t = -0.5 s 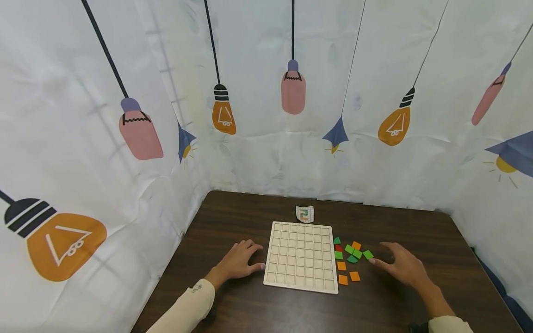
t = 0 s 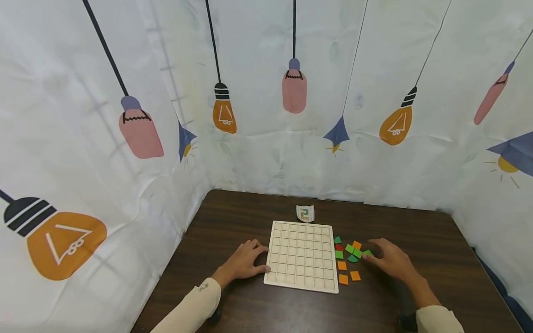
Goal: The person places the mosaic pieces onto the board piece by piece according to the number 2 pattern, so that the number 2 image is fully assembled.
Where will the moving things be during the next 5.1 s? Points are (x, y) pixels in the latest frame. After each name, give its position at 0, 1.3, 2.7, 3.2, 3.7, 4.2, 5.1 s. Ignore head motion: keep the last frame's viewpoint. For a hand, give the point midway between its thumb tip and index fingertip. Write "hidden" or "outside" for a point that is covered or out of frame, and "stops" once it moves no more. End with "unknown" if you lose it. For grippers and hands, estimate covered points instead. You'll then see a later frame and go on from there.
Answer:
dark green quarter-circle tile: (337, 240) (337, 240) (338, 241) (340, 241) (339, 240) (334, 237) (324, 236)
right hand: (360, 252) (332, 243) (332, 243) (333, 242) (330, 243) (324, 241) (313, 240)

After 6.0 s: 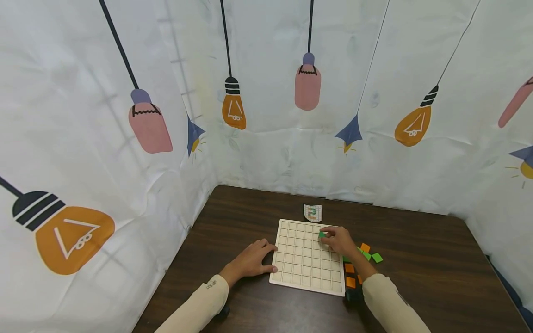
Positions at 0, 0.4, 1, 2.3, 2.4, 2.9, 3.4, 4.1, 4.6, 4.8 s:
right hand: (313, 237) (311, 238) (309, 239) (309, 239) (309, 239) (310, 239) (310, 239) (315, 239) (335, 239) (347, 240)

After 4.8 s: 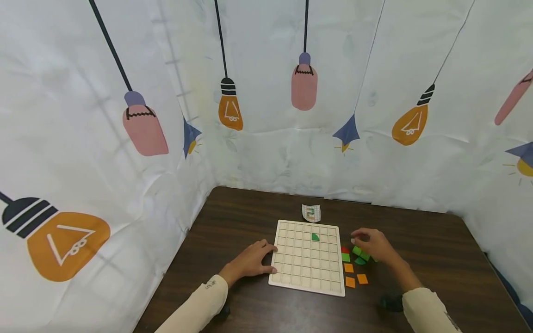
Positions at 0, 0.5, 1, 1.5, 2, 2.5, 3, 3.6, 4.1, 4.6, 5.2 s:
light green square tile: (375, 259) (375, 259) (377, 258) (375, 256) (375, 257) (375, 256) (376, 256) (379, 254) (376, 254) (369, 249) (350, 239)
right hand: (346, 240) (367, 259) (371, 261) (372, 262) (372, 262) (371, 261) (372, 262) (374, 260) (373, 259) (366, 252) (347, 244)

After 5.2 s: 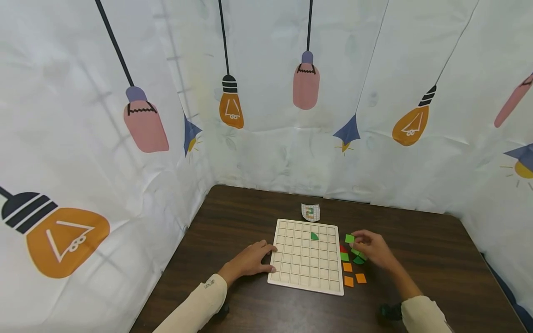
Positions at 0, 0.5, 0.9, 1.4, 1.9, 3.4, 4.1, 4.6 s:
light green square tile: (350, 239) (335, 236) (324, 235) (314, 232) (309, 234) stops
right hand: (346, 243) (330, 240) (320, 238) (309, 234) (303, 237) (300, 238) (299, 238) (307, 239)

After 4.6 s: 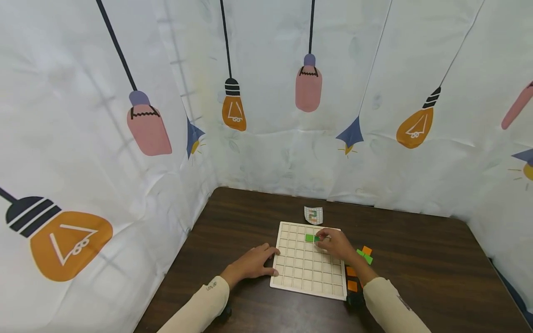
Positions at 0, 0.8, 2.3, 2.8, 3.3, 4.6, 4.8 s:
right hand: (309, 242) (352, 246) (365, 253) (365, 254) (366, 254) (362, 248) (358, 247)

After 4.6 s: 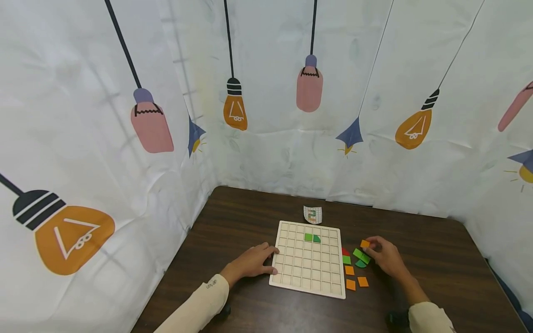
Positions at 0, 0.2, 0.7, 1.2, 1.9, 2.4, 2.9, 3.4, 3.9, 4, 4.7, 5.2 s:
orange square tile: (365, 244) (362, 243) (351, 239) (335, 235) (315, 233) (305, 234) (301, 235) stops
right hand: (360, 247) (357, 246) (346, 242) (329, 237) (308, 236) (300, 237) (295, 239) stops

